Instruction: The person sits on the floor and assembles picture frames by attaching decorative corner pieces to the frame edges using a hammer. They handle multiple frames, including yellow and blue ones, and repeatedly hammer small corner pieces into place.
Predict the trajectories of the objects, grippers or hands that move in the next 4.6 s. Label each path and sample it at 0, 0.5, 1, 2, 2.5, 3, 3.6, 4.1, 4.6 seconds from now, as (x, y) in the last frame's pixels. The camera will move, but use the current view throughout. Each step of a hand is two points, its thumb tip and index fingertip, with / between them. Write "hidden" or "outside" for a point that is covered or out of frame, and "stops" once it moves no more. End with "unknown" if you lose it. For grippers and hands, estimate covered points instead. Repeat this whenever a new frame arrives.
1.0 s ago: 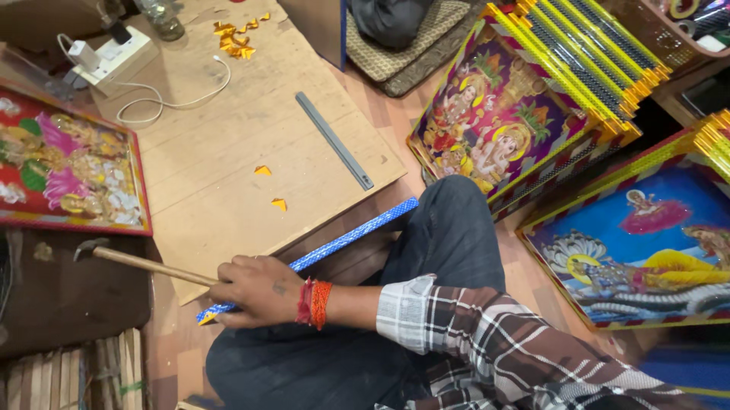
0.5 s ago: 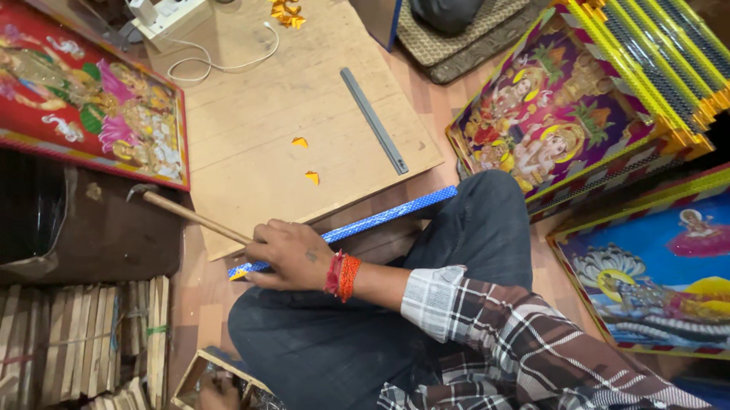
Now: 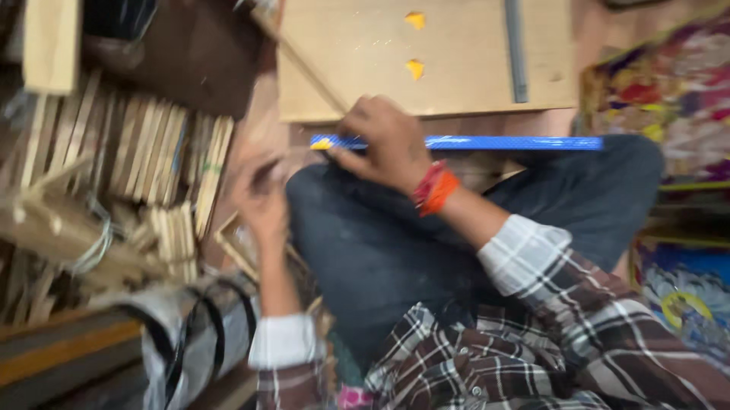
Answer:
wooden-handled hammer: (314, 80) (339, 92) (404, 170) (413, 159) (449, 123) (406, 154) (438, 172) (470, 270) (470, 270)
blue-edged picture frame: (456, 143) (465, 145) (464, 144) (451, 140) (446, 139) (448, 140) (443, 135) (333, 134) (341, 137)
yellow corner piece: (415, 69) (415, 69) (415, 69) (415, 69) (415, 69) (415, 69) (415, 69) (415, 69) (439, 79)
left hand: (278, 167)/(274, 155) (325, 148)/(322, 143) (328, 145)/(326, 140) (342, 145)/(334, 131) (340, 142)/(330, 126) (338, 141)/(327, 124) (329, 135)/(318, 120) (209, 127)/(211, 117) (448, 133)/(453, 113)
right hand: (332, 152)/(349, 136) (375, 151)/(367, 107) (473, 214)/(438, 185) (476, 199)/(449, 175) (485, 190)/(464, 164) (475, 209)/(432, 175) (493, 225)/(470, 196) (487, 102)/(480, 89) (430, 77)/(432, 71)

